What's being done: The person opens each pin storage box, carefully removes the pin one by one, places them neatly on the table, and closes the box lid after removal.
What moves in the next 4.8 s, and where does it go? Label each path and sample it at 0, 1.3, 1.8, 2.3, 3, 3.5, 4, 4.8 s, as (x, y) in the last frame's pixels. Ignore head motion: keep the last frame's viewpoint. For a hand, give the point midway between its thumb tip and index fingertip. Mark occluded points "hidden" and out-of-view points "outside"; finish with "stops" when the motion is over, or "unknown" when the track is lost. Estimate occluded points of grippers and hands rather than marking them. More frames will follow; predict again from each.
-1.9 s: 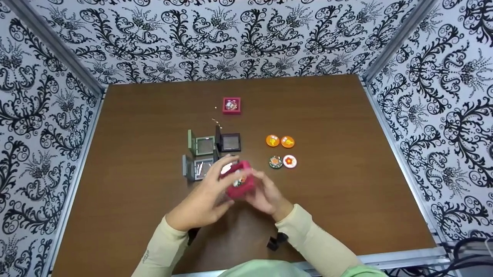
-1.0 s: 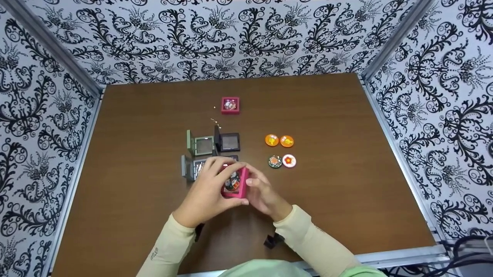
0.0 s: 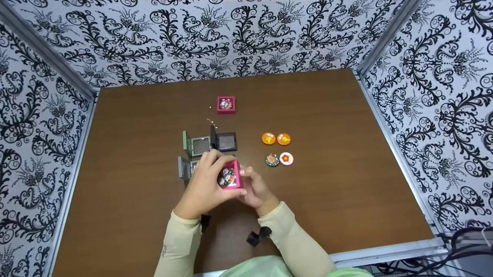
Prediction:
pink pin box: (230, 175) (231, 164) (231, 163) (230, 167) (226, 187) (227, 178) (215, 128) (220, 127)
round dark floral pin: (227, 177) (231, 164) (232, 163) (232, 167) (232, 188) (241, 180) (273, 119) (265, 122)
left hand: (243, 179) (225, 160) (219, 159) (220, 166) (228, 186) (238, 177) (222, 120) (221, 115)
right hand: (234, 172) (235, 164) (239, 159) (244, 164) (235, 197) (241, 181) (271, 123) (265, 122)

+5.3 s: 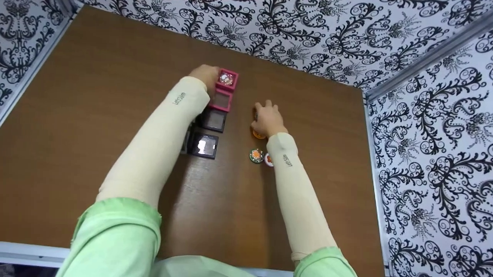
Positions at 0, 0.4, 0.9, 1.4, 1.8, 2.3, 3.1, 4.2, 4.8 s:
pink pin box: (226, 78) (226, 78) (221, 76) (221, 74) (229, 95) (244, 139) (243, 108) (235, 73) (217, 69)
round red floral pin: (226, 78) hidden hidden hidden hidden hidden (240, 110) (236, 72) (228, 71)
left hand: (216, 91) (230, 78) (242, 80) (244, 81) (259, 78) (255, 135) (254, 116) (231, 58) (219, 56)
right hand: (257, 116) (255, 116) (254, 112) (254, 111) (254, 111) (258, 112) (246, 108) (246, 68) (224, 74)

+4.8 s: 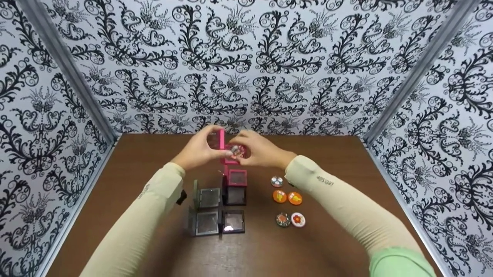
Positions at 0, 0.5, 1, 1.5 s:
pink pin box: (230, 152) (202, 153) (204, 172) (209, 174)
round red floral pin: (238, 152) (284, 152) (292, 177) (290, 179)
left hand: (229, 143) (195, 147) (198, 166) (202, 168)
right hand: (235, 155) (281, 157) (292, 181) (290, 181)

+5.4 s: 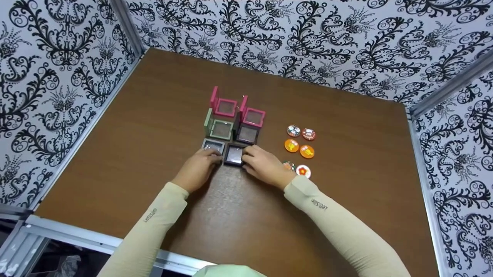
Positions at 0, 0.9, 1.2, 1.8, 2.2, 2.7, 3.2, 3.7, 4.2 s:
pink pin box: (253, 117) (253, 117) (253, 117) (253, 117) (253, 117) (253, 117) (253, 117) (253, 117) (244, 107)
black pin box: (246, 134) (237, 134) (235, 134) (244, 132) stops
left hand: (221, 162) (222, 163) (222, 163) (221, 163) (221, 163) (211, 134) (223, 131) (236, 140) (232, 142)
right hand: (244, 166) (234, 132) (233, 130) (251, 140) (253, 143) (252, 143) (252, 142) (252, 142) (243, 116)

